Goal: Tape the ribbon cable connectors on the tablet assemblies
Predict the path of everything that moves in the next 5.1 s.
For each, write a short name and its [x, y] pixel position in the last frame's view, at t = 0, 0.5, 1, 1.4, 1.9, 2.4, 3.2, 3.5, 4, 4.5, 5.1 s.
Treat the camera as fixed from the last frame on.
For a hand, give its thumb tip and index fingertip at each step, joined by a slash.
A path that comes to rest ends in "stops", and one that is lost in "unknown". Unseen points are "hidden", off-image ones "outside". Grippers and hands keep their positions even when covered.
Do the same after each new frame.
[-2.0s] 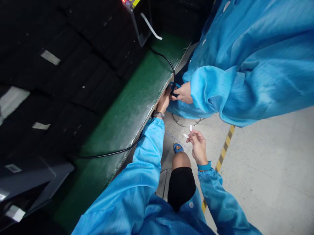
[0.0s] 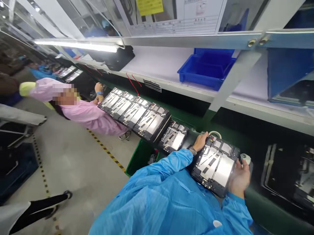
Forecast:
open tablet assembly with silver panel: [215, 165] [203, 156] stops
short white tape strip: hidden [239, 143] [236, 134] [232, 134] hidden hidden hidden hidden hidden hidden hidden
short white tape strip: hidden [248, 144] [240, 130] [236, 130] [226, 131] [221, 128] [221, 129] [220, 128] [241, 133] [237, 135] [236, 137]
left hand: [208, 131]/[212, 138] [232, 152]/[233, 138] [223, 145]/[226, 137] [223, 144]/[225, 137] [223, 144]/[225, 137] [223, 144]/[225, 137] [223, 144]/[224, 137] [222, 144]/[225, 137] [224, 144]/[224, 137] [223, 146]/[225, 137] [211, 132]/[214, 127]
right hand: [243, 163]/[241, 159] [237, 149]/[244, 146] [227, 145]/[238, 132] [225, 146]/[234, 133] [230, 149]/[227, 134] [229, 146]/[221, 131] [226, 147]/[221, 132] [222, 147]/[221, 131] [229, 145]/[237, 135] [226, 145]/[233, 136] [223, 145]/[233, 137]

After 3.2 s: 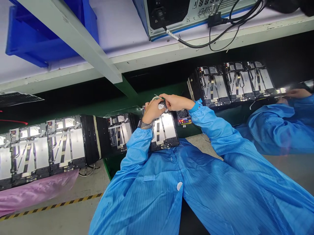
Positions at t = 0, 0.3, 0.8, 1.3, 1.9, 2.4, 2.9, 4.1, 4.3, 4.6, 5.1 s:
short white tape strip: [156, 95] [156, 95] [173, 89] [172, 92] [172, 94] [147, 101] [135, 100] [146, 116] stops
left hand: [165, 108]/[165, 101] [165, 109]/[165, 101] [166, 107]/[164, 101] [166, 109]/[164, 100] [146, 105]/[147, 98] [146, 117]/[142, 109] [146, 115]/[143, 109] [146, 115]/[142, 106] [146, 115]/[144, 108] [146, 115]/[148, 112] [146, 116]/[148, 112]
right hand: [169, 109]/[158, 98] [167, 110]/[158, 98] [169, 106]/[172, 92] [168, 107]/[171, 95] [167, 109]/[171, 96] [155, 116]/[150, 103] [149, 111]/[137, 100] [152, 119]/[147, 115] [153, 117]/[148, 115] [152, 115]/[148, 115] [154, 120]/[148, 120]

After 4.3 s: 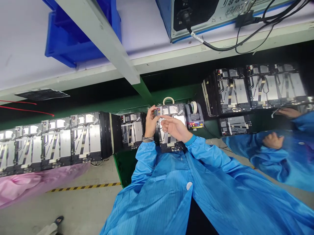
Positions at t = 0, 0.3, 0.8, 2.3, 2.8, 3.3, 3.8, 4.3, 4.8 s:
open tablet assembly with silver panel: [172, 129] [172, 129] [172, 129] [141, 131] [131, 128] stops
short white tape strip: hidden hidden hidden hidden [196, 129] [196, 129] [196, 130] [196, 131] [197, 109]
short white tape strip: hidden hidden hidden hidden hidden hidden hidden [199, 131] [203, 103]
left hand: [159, 116]/[158, 108] [159, 116]/[161, 113] [159, 117]/[161, 113] [131, 136]/[126, 129] [124, 135]/[117, 130] [145, 132]/[135, 122] [154, 122]/[145, 114] [160, 116]/[155, 108] [180, 114]/[180, 108]
right hand: [167, 119]/[161, 117] [166, 117]/[162, 116] [168, 122]/[161, 121] [176, 139]/[171, 128] [205, 122]/[203, 119] [202, 126]/[202, 127] [196, 131]/[198, 132] [194, 129]/[199, 132] [193, 115]/[201, 106]

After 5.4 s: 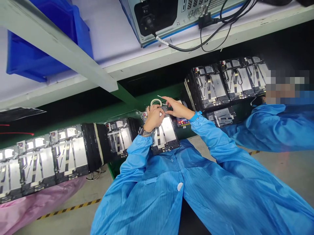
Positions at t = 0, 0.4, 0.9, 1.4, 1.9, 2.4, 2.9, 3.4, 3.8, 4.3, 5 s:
short white tape strip: [159, 97] [163, 92] [157, 99] [154, 97] [153, 94] [172, 93] [147, 106] [136, 106] [136, 109] [146, 120] [146, 119]
left hand: [163, 114]/[164, 116] [163, 114]/[161, 110] [163, 114]/[160, 109] [163, 114]/[159, 108] [165, 115]/[159, 108] [165, 114]/[158, 110] [139, 110]/[137, 108] [145, 121]/[143, 117] [146, 120]/[142, 118] [147, 121]/[141, 117] [146, 121]/[147, 118]
right hand: [167, 113]/[162, 97] [168, 110]/[167, 93] [166, 114]/[157, 103] [164, 114]/[157, 99] [165, 115]/[158, 94] [167, 111]/[173, 96] [155, 123]/[150, 108] [150, 117]/[138, 107] [150, 118]/[138, 110] [151, 126]/[146, 119] [154, 118]/[148, 120]

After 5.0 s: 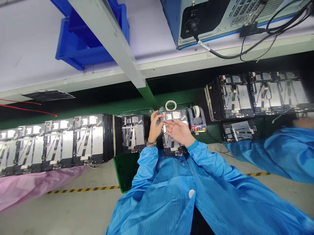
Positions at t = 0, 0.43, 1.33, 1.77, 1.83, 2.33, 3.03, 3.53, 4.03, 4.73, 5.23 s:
open tablet assembly with silver panel: [175, 133] [175, 133] [175, 133] [176, 133] [175, 133] [132, 133] stops
short white tape strip: hidden hidden hidden hidden hidden hidden [198, 133] [197, 134] [197, 135] [187, 106] hidden
short white tape strip: hidden hidden hidden hidden hidden hidden hidden hidden [201, 135] [188, 100] [187, 94]
left hand: [163, 121]/[164, 118] [163, 120]/[165, 118] [164, 121]/[165, 117] [165, 136]/[162, 128] [166, 138]/[162, 130] [119, 136]/[118, 133] [145, 135]/[137, 122] [157, 129]/[149, 119] [168, 120]/[164, 111] [181, 117]/[176, 109] [180, 117]/[176, 111]
right hand: [173, 120]/[167, 120] [172, 124]/[167, 126] [177, 119]/[170, 117] [187, 139]/[188, 128] [187, 139]/[187, 128] [177, 141]/[172, 134] [203, 131]/[202, 131] [198, 134]/[198, 135] [196, 134]/[200, 135] [185, 116]/[189, 102] [187, 111]/[186, 96]

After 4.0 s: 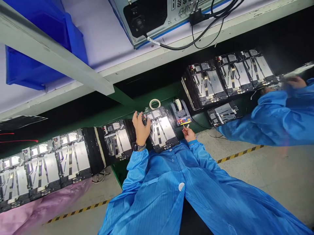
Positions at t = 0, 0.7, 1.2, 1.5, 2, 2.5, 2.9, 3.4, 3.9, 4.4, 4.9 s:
short white tape strip: [184, 127] [165, 102] hidden hidden hidden hidden hidden hidden hidden hidden hidden
short white tape strip: [188, 126] [164, 96] [161, 90] [155, 101] [150, 101] [168, 94] [143, 113] [137, 113] [134, 117] [142, 110] [144, 123]
left hand: [149, 120]/[143, 113] [162, 114]/[157, 107] [161, 114]/[157, 109] [161, 114]/[157, 109] [162, 113]/[157, 109] [163, 114]/[157, 109] [140, 118]/[138, 113] [145, 122]/[142, 118] stops
right hand: [183, 126]/[187, 127] [165, 112]/[165, 98] [165, 108]/[160, 93] [165, 113]/[155, 101] [163, 115]/[152, 102] [166, 107]/[168, 96] [151, 123]/[144, 114] [147, 118]/[138, 114] [147, 119]/[137, 116] [147, 122]/[143, 114] [149, 125]/[146, 123]

